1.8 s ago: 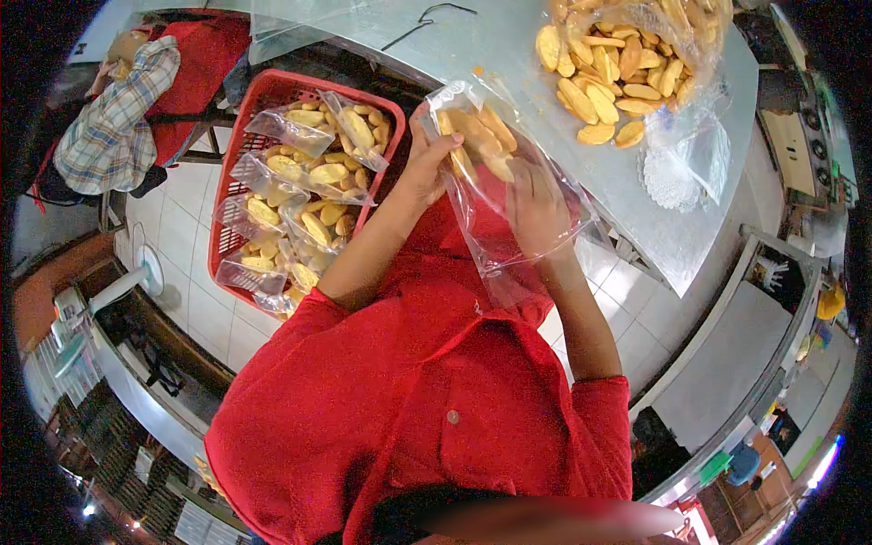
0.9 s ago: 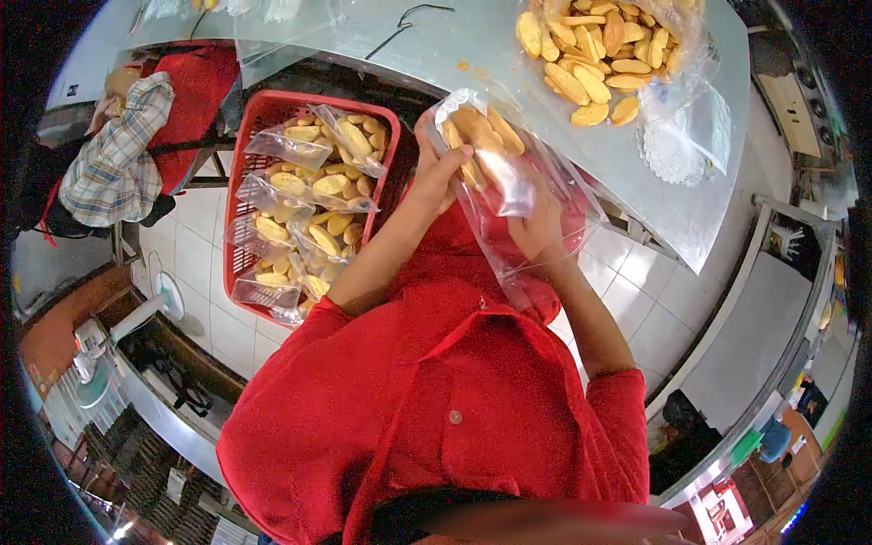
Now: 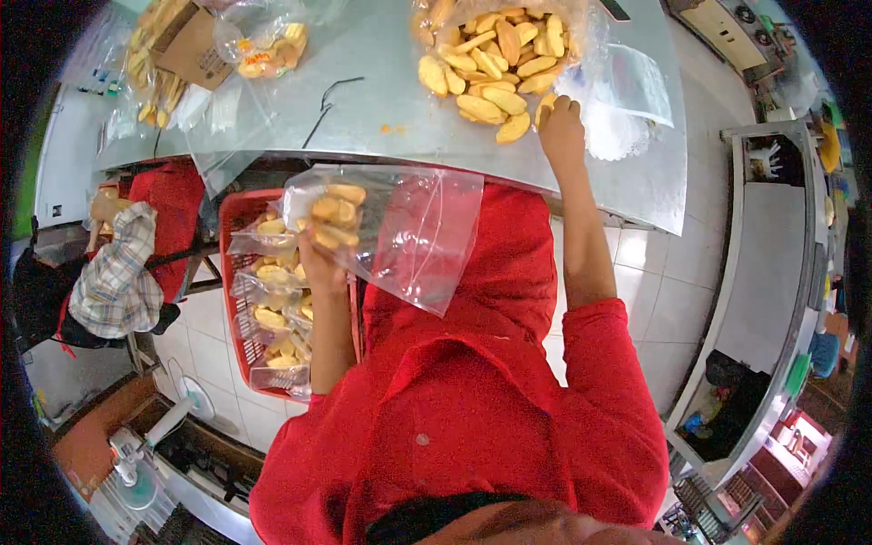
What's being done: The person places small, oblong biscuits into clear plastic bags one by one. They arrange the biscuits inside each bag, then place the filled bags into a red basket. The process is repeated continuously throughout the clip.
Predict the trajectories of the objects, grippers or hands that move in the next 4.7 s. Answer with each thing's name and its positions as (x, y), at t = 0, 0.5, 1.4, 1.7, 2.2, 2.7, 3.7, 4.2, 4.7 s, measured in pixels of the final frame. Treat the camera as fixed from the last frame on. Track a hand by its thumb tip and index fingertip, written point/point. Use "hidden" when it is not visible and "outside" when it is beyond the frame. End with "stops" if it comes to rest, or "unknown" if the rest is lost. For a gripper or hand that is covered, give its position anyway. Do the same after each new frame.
clear plastic bag: (392, 229) (400, 230) (401, 212) (431, 219) (455, 231) (465, 240) (381, 221) (411, 235) (406, 224)
oblong yellow biscuit: (545, 108) (537, 147) stops
oblong yellow biscuit: hidden hidden (471, 215) (437, 235) (419, 204) (412, 217) (298, 234) (323, 236) (322, 233)
left hand: (306, 227)/(322, 207) (314, 220)/(334, 200) (321, 204)/(339, 186) (363, 205)/(348, 186) (400, 211)/(368, 187) (391, 207)/(384, 191) (297, 220)/(301, 219) (335, 229)/(318, 226) (332, 222)/(318, 217)
right hand: (550, 113)/(557, 106) (532, 96)/(539, 90) (484, 216)/(471, 193) (463, 250)/(451, 231) (446, 230)/(435, 202) (435, 239)/(426, 210) (505, 102)/(516, 97) (526, 73)/(529, 78) (506, 86)/(505, 74)

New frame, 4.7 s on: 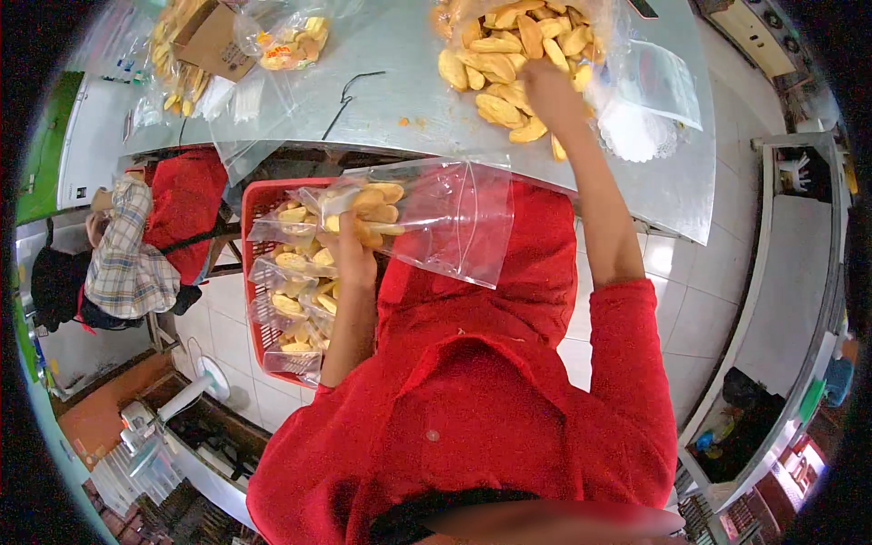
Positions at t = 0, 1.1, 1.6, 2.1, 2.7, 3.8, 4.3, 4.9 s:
clear plastic bag: (425, 218) (431, 224) (440, 207) (484, 238) (487, 243) (488, 255) (449, 229) (424, 208)
oblong yellow biscuit: (341, 223) (341, 227) (352, 207) (419, 222) (426, 227) hidden hidden hidden
oblong yellow biscuit: hidden (531, 65) (516, 211) (458, 223) (447, 208) (434, 236) hidden hidden
oblong yellow biscuit: hidden (498, 110) (498, 110) (498, 110) (498, 110) (498, 110) (498, 110) (516, 104)
left hand: (350, 213)/(338, 208) (355, 217)/(337, 212) (365, 193)/(355, 189) (438, 219)/(404, 196) (448, 227)/(414, 205) (431, 224)/(415, 204) (368, 211)/(350, 204) (336, 219)/(329, 221)
right hand: (527, 80)/(527, 68) (531, 72)/(541, 66) (521, 216)/(509, 207) (475, 239)/(463, 228) (466, 221)/(463, 202) (453, 240)/(439, 230) (464, 259)/(440, 248) (526, 108)/(537, 93)

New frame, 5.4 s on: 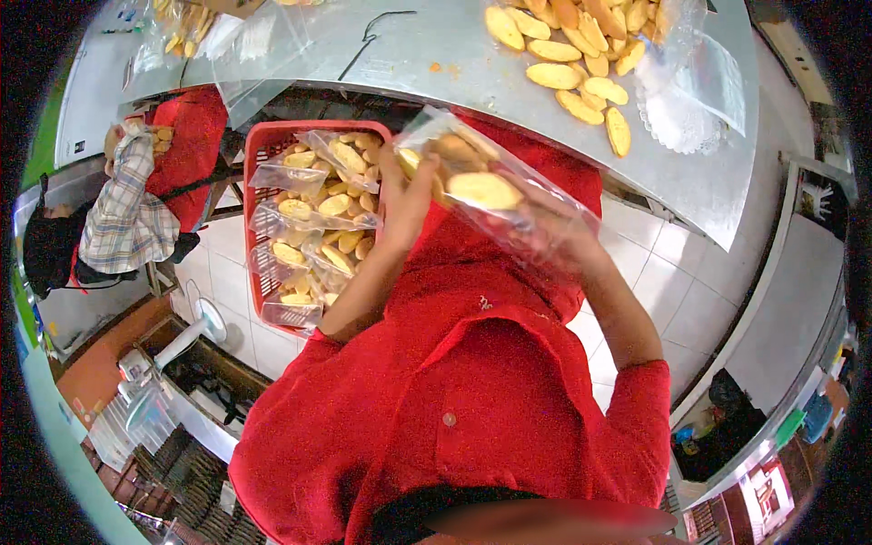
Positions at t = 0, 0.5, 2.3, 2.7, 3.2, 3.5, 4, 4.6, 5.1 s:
clear plastic bag: (493, 191) (513, 215) (452, 169) (459, 185) (498, 210) (508, 226) (516, 231) (514, 239) (518, 217)
oblong yellow biscuit: (484, 191) (470, 180) (381, 133) (392, 140) (464, 151) (487, 168) (499, 169) (479, 178) hidden
oblong yellow biscuit: hidden hidden hidden (598, 90) (490, 224) (480, 203) (480, 182) (467, 199) (450, 205)
left hand: (433, 158)/(397, 135) (460, 182)/(432, 150) (364, 164)/(349, 156) (381, 168)/(362, 157) (456, 182)/(415, 155) (475, 203)/(433, 164) (476, 200)/(443, 166) (451, 183)/(450, 150) (437, 169)/(448, 151)
right hand: (529, 203)/(502, 182) (493, 203)/(487, 178) (573, 51)/(571, 35) (625, 95)/(615, 83) (505, 232)/(494, 214) (484, 220)/(476, 219) (503, 198)/(484, 210) (487, 216)/(468, 212) (529, 235)/(515, 232)

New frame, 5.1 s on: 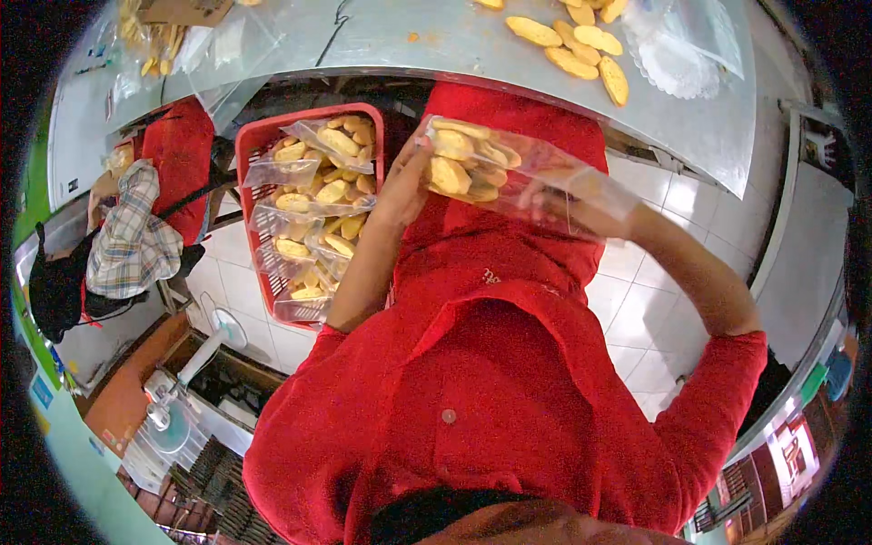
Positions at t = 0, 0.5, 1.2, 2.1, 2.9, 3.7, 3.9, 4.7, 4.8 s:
clear plastic bag: (520, 177) (534, 151) (552, 197) (561, 225) (552, 210) (552, 208) (552, 198) (544, 175) (549, 184)
left hand: (430, 139)/(439, 120) (405, 128)/(449, 118) (463, 142)/(496, 145) (529, 198)/(480, 139) (515, 187)/(469, 150) (480, 167)/(487, 146) (471, 149)/(489, 148) (454, 140)/(486, 147) (446, 131)/(487, 139)
right hand: (533, 194)/(518, 192) (593, 180)/(567, 146) (610, 240)/(588, 213) (555, 189)/(536, 170) (546, 171)/(521, 160) (532, 183)/(513, 167) (527, 189)/(506, 171) (552, 191)/(529, 172) (557, 214)/(532, 189)

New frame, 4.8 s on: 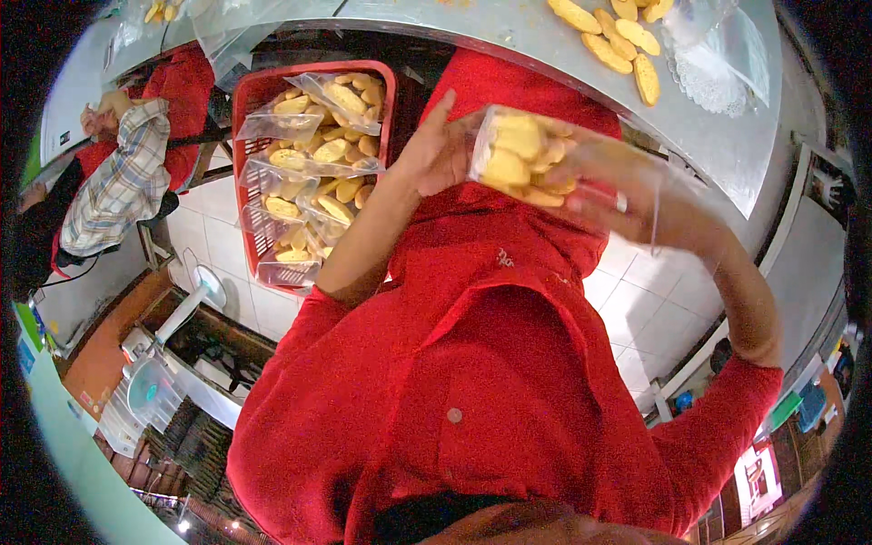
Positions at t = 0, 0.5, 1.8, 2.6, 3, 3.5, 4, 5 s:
clear plastic bag: (572, 170) (589, 211) (576, 206) (545, 181) (557, 164) (569, 190) (575, 198) (572, 232)
left hand: (467, 100)/(508, 114) (511, 143)/(519, 124) (517, 192)/(496, 119) (486, 131)/(503, 122) (483, 110)/(506, 99) (484, 125)/(503, 118) (511, 162)/(514, 131) (509, 182)/(511, 126)
right hand: (581, 203)/(558, 174) (568, 186)/(556, 185) (553, 187)/(537, 177) (588, 224)/(559, 186) (616, 198)/(591, 172) (576, 181)/(568, 162) (559, 210)/(552, 181) (547, 216)/(536, 189)

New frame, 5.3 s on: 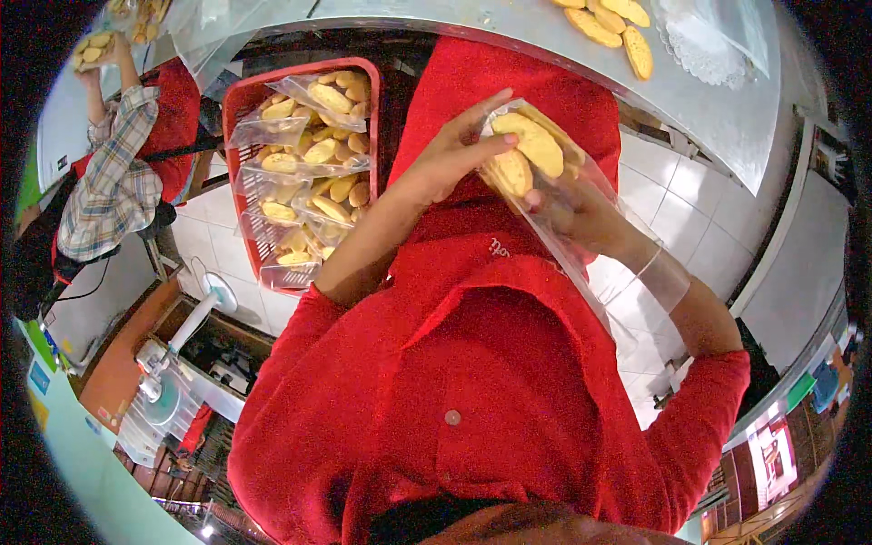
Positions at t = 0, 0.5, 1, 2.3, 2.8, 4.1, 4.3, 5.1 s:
clear plastic bag: (575, 211) (573, 213) (573, 186) (564, 225) (561, 230) (557, 209) (558, 214) (561, 219)
left hand: (515, 141)/(510, 100) (521, 160)/(514, 109) (508, 125)/(518, 103) (507, 176)/(519, 126) (491, 202)/(504, 133) (507, 190)/(503, 136) (509, 190)/(506, 140) (498, 156)/(510, 124)
right hand: (533, 201)/(522, 177) (562, 186)/(528, 177) (545, 184)/(532, 166) (544, 237)/(538, 214) (564, 200)/(538, 182) (543, 203)/(543, 177) (540, 207)/(542, 174) (545, 221)/(540, 183)

